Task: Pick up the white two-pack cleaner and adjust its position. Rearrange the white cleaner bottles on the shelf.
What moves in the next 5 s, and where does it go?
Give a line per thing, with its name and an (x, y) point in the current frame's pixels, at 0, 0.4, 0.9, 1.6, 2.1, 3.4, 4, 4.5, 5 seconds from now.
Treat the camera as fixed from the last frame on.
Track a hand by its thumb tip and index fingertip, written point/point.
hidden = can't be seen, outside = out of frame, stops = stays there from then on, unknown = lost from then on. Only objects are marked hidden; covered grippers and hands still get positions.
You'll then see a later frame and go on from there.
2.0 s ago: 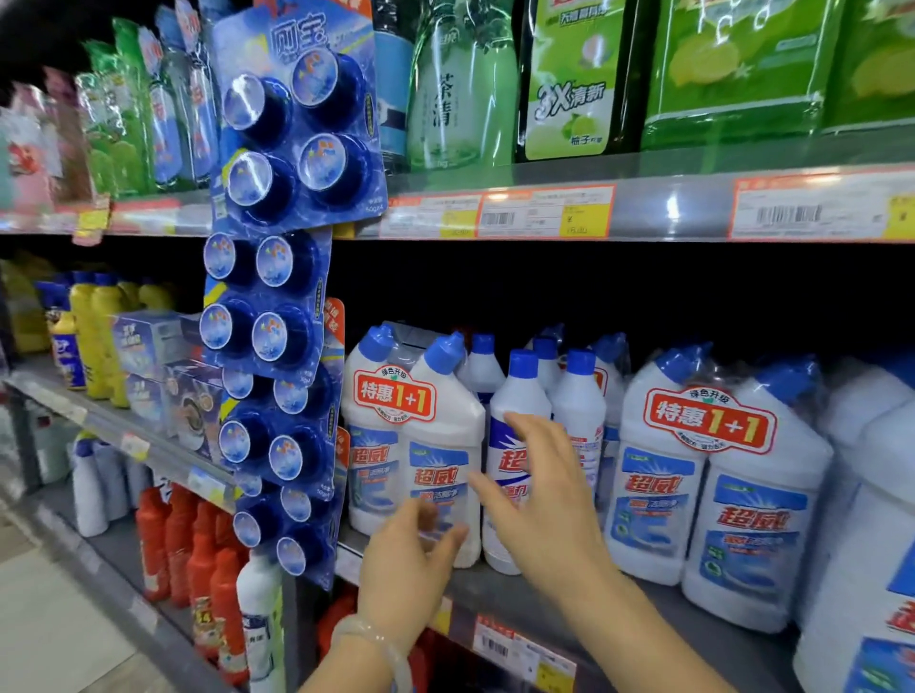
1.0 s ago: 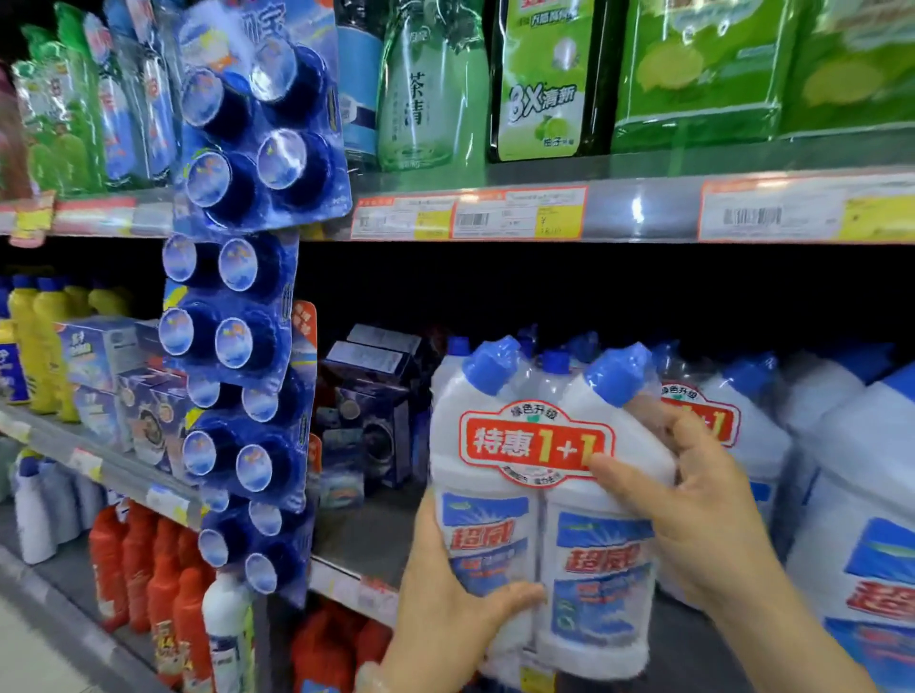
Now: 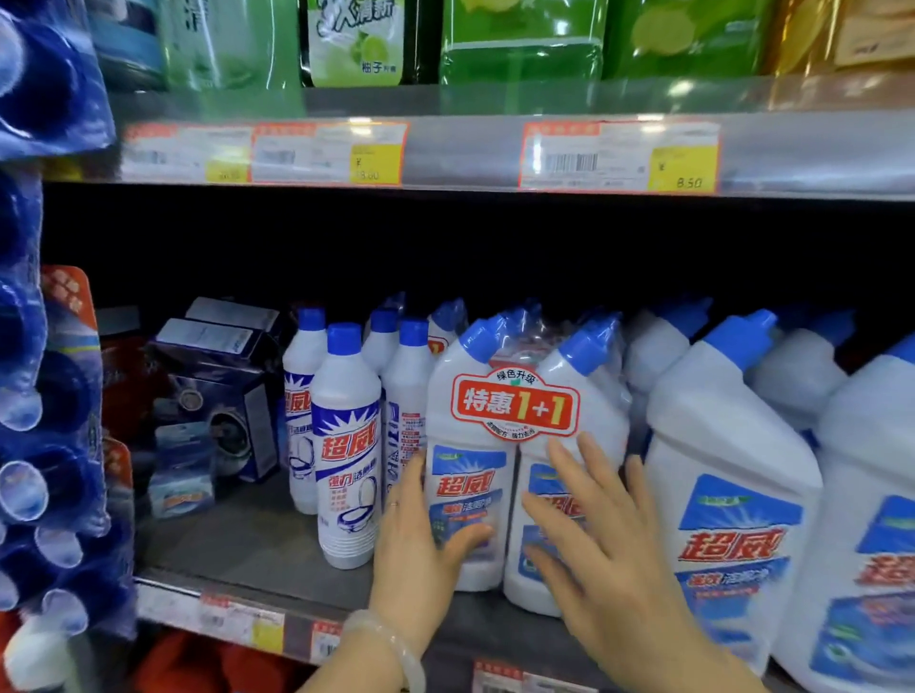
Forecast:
white 1+1 two-pack cleaner: (518, 464) (519, 466) (516, 466) (495, 476) (494, 473) (490, 481) stops
slim white bottle with blue cap: (346, 446) (346, 446) (346, 446) (346, 446) (346, 446) (245, 423) (233, 413) (196, 418) (196, 418)
slim white bottle with blue cap: (407, 407) (407, 407) (407, 407) (407, 407) (407, 407) (411, 422) (240, 441) (262, 423) (279, 439)
left hand: (495, 527)/(437, 449) (481, 527)/(448, 456) (472, 490)/(453, 484) (447, 501)/(443, 495) (443, 504)/(442, 491) (279, 480)/(246, 441) (256, 484)/(238, 455) (316, 461)/(268, 413) (312, 496)/(291, 434)
right hand: (522, 530)/(525, 482) (572, 567)/(585, 510) (525, 441)/(579, 361) (503, 490)/(542, 403) (532, 506)/(568, 397) (357, 466)/(440, 456) (260, 501)/(317, 449) (279, 494)/(337, 442) (268, 512)/(335, 462)

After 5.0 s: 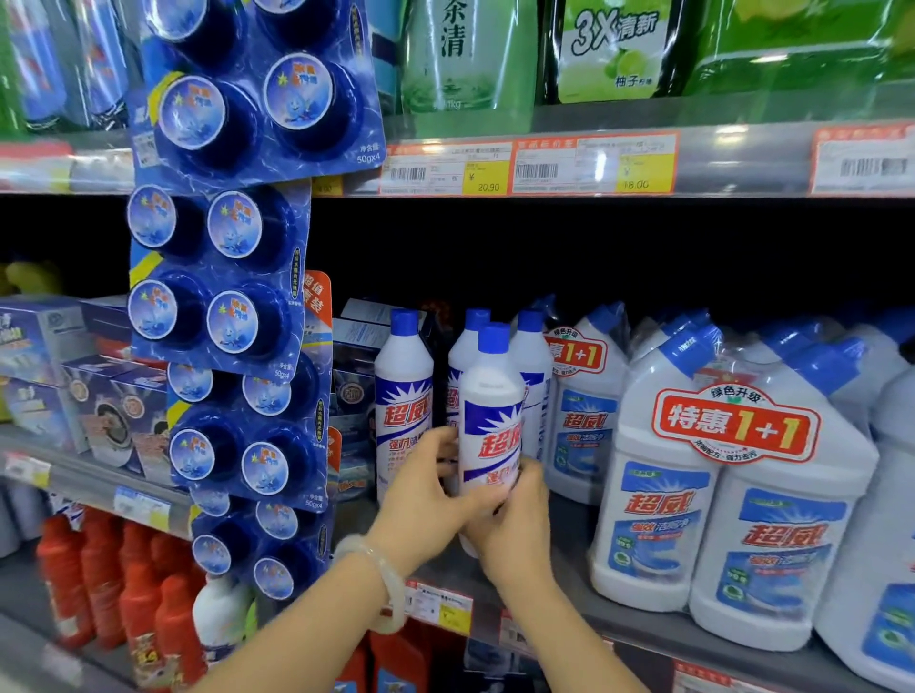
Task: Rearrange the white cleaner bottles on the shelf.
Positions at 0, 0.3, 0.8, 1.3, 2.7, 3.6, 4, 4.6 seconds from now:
white 1+1 two-pack cleaner: (579, 400) (579, 400) (579, 400) (579, 400) (582, 403) (559, 416) (567, 463) (607, 479)
slim white bottle with blue cap: (490, 433) (465, 431) stops
slim white bottle with blue cap: (530, 397) (530, 397) (530, 397) (513, 405) (506, 438) (502, 357) (523, 398) (523, 398)
left hand: (506, 489)/(474, 429) (464, 474)/(454, 430) (472, 487)/(375, 419) (474, 483)/(375, 411) (567, 357)/(545, 308) (546, 475)/(544, 436) (598, 553)/(552, 463) (583, 540)/(536, 477)
right hand: (448, 502)/(498, 458) (437, 508)/(474, 456) (507, 473)/(544, 432) (496, 471)/(527, 428) (600, 337)/(608, 300) (536, 330)/(553, 329) (563, 332)/(575, 336) (701, 459)/(744, 371)

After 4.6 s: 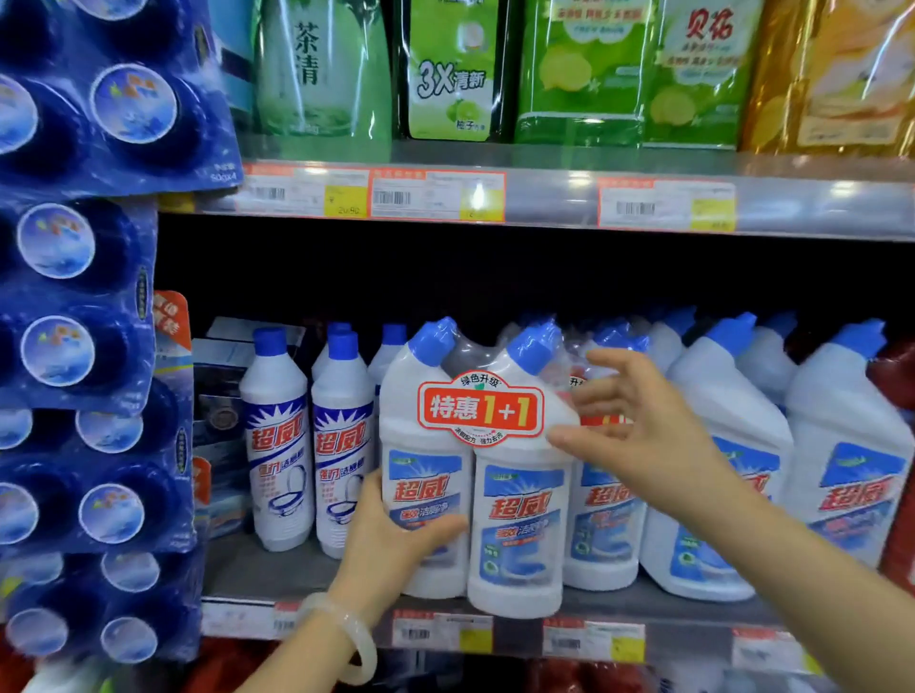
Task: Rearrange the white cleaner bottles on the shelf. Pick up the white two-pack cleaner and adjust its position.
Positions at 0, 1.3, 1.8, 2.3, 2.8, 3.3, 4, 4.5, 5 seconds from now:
white 1+1 two-pack cleaner: (479, 469) (577, 466) (585, 466) stops
slim white bottle with blue cap: (276, 440) (276, 440) (276, 440) (305, 441) (333, 442) (269, 454) (248, 453) (251, 451) (266, 454)
slim white bottle with blue cap: (343, 443) (343, 443) (343, 443) (366, 440) (392, 445) (337, 443) (319, 447) (319, 447) (335, 446)
slim white bottle with blue cap: (386, 372) (386, 372) (386, 372) (386, 372) (386, 372) (386, 372) (392, 418) (400, 418) (419, 385)
left hand: (463, 527)/(421, 477) (549, 482)/(524, 453) (324, 491)/(249, 466) (334, 488)/(298, 451) (355, 493)/(326, 452) (311, 490)/(274, 453) (290, 486)/(238, 450) (291, 487)/(238, 450) (300, 491)/(267, 451)
right hand: (543, 440)/(570, 364) (589, 546)/(648, 499) (346, 508)/(390, 442) (332, 508)/(384, 470) (349, 516)/(405, 471) (299, 522)/(358, 474) (368, 483)/(425, 433) (384, 481)/(421, 439) (303, 515)/(335, 457)

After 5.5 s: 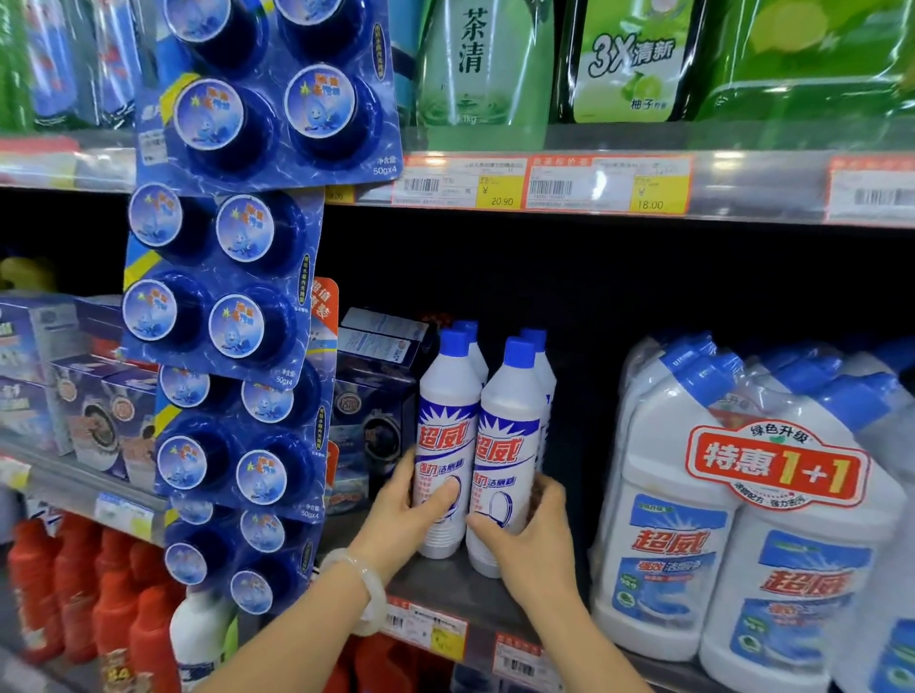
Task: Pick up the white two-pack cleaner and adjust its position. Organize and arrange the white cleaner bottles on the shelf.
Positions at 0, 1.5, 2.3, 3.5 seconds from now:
white 1+1 two-pack cleaner: (751, 522) (751, 522) (726, 521) (728, 522)
left hand: (459, 489)/(448, 443) (521, 551)/(446, 448) (682, 595)/(629, 507) outside/(853, 602)
right hand: (465, 521)/(518, 470) (491, 602)/(532, 504) (711, 623)/(834, 578) outside

